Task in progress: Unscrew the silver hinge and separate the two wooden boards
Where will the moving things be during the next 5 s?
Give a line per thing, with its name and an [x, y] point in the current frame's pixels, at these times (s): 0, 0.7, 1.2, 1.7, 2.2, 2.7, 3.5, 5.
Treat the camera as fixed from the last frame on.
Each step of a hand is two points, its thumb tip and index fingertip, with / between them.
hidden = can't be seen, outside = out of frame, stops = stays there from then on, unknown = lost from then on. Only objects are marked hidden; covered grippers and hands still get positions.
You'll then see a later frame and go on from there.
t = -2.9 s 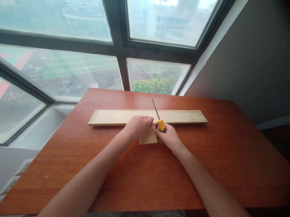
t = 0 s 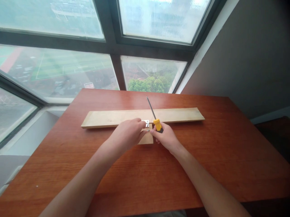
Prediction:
yellow and black screwdriver: [156, 120] [156, 120] [157, 120] [157, 120] [156, 120] [156, 120] [153, 128] [166, 114]
left hand: [146, 130]/[143, 132] [131, 137]/[129, 141] [148, 126]/[147, 129] [150, 126]/[148, 128] [150, 122]/[146, 123] [151, 119]/[143, 124] [130, 140]/[128, 142] [131, 127]/[132, 125]

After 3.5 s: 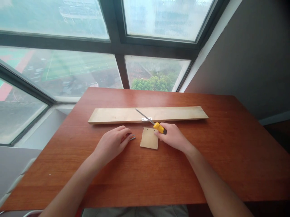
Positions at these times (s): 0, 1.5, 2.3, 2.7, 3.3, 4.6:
yellow and black screwdriver: [155, 125] [167, 111] [166, 83] [164, 92] [147, 102] [140, 105]
left hand: [133, 136]/[131, 137] [134, 124]/[135, 121] [140, 122]/[138, 110] [139, 124]/[137, 111] stops
right hand: [156, 132]/[160, 134] [173, 117]/[167, 119] [178, 75]/[174, 73] [163, 75]/[169, 76] [145, 89]/[151, 89] [141, 95]/[136, 86]

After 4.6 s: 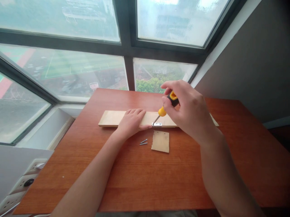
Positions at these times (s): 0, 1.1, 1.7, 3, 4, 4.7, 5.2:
right hand: [167, 100]/[162, 90] [168, 98]/[167, 88] [170, 103]/[163, 91] [166, 100]/[164, 88] [171, 100]/[163, 87] [167, 101]/[162, 88] [164, 97]/[166, 82]

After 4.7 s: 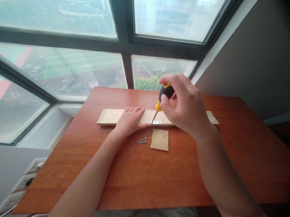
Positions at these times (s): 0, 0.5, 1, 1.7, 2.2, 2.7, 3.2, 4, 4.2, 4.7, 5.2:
yellow and black screwdriver: [161, 102] [163, 102] [163, 102] [167, 100] [172, 103] [167, 103] [168, 102] [174, 102] stops
right hand: [164, 98]/[159, 85] [161, 94]/[163, 79] [164, 94]/[164, 85] [172, 95]/[168, 74] [178, 86]/[176, 77] [173, 92]/[169, 87] [168, 93]/[170, 83] [176, 90]/[177, 85] [178, 89]/[177, 85] [178, 88]/[175, 87] [174, 89]/[173, 87]

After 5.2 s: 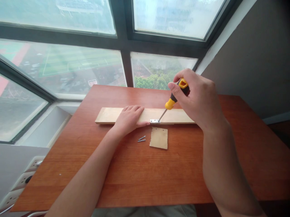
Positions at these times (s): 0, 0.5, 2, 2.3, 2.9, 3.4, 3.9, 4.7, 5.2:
right hand: [174, 87]/[173, 84] [180, 90]/[174, 84] [173, 91]/[166, 82] [172, 92]/[164, 81] [168, 92]/[164, 81] [170, 87]/[169, 80] [174, 87]/[170, 79] [170, 94]/[164, 82] [177, 92]/[167, 83]

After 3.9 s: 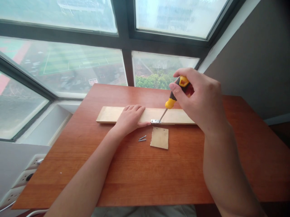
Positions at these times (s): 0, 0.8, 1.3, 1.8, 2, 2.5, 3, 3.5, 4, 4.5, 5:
right hand: [176, 87]/[172, 79] [172, 94]/[166, 81] [179, 92]/[169, 82] [177, 92]/[169, 81] [172, 90]/[171, 82] [174, 90]/[171, 82] [174, 90]/[171, 84] [176, 92]/[170, 85] [178, 93]/[166, 86] [173, 90]/[171, 80] [175, 93]/[168, 82]

